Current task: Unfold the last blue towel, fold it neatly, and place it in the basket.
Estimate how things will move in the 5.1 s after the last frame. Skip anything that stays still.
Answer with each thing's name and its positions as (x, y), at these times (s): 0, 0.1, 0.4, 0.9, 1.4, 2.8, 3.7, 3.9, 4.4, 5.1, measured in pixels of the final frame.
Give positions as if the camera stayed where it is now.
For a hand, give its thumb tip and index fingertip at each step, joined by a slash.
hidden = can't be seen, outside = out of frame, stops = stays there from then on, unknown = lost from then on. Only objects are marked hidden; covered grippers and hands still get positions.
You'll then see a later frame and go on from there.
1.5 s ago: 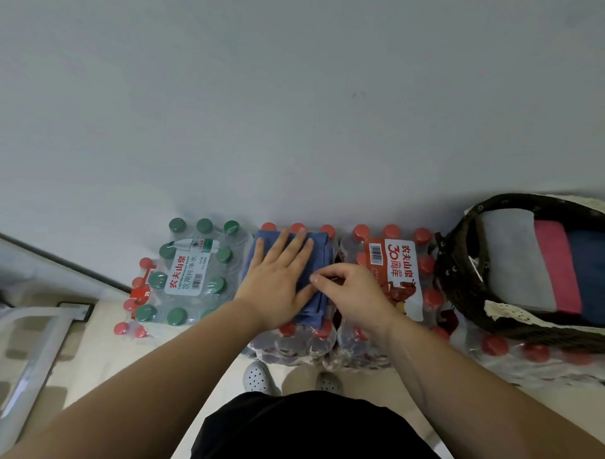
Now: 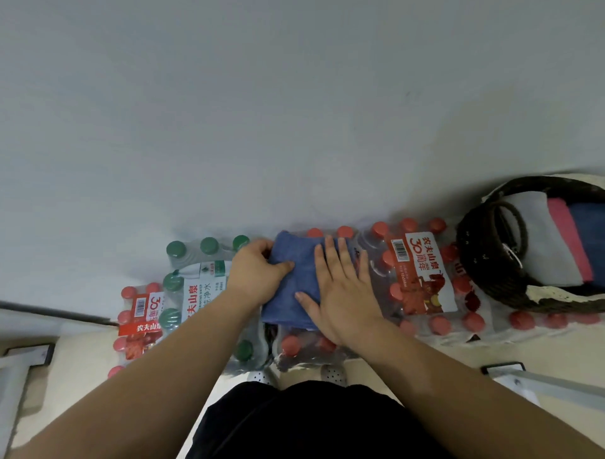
blue towel: (302, 280) (296, 270) (297, 267) (321, 273) (346, 271) (336, 274) outside outside outside (583, 240)
left hand: (289, 263)/(282, 255) (283, 253)/(275, 248) (282, 246)/(272, 239) (310, 261)/(315, 248) (360, 281)/(347, 240) (348, 291)/(346, 246) outside outside (568, 253)/(552, 204) (563, 256)/(555, 206)
right hand: (297, 289)/(321, 244) (290, 277)/(314, 234) (319, 329)/(307, 276) (327, 336)/(307, 283) (366, 291)/(368, 291) (348, 279)/(350, 241) outside outside outside (567, 239)/(552, 203)

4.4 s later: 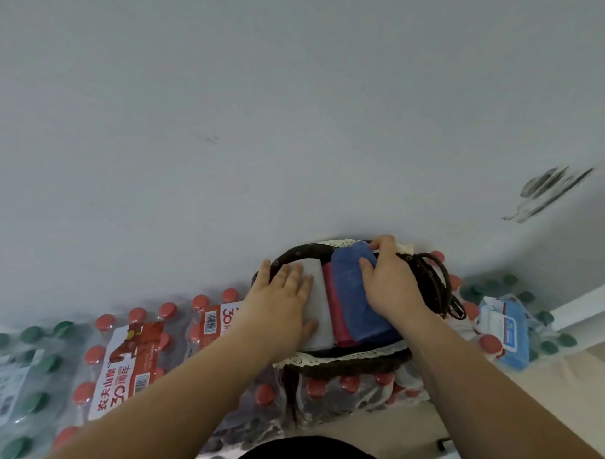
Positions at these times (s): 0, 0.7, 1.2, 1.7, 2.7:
blue towel: (362, 292) (341, 299) stops
left hand: (318, 314)/(312, 267) (321, 317)/(318, 269) (326, 323)/(317, 269) (326, 328)/(313, 262) (318, 323)/(307, 261)
right hand: (364, 256)/(369, 249) (326, 300)/(323, 265) (321, 305)/(323, 262) (333, 331)/(322, 272) (319, 316)/(321, 261)

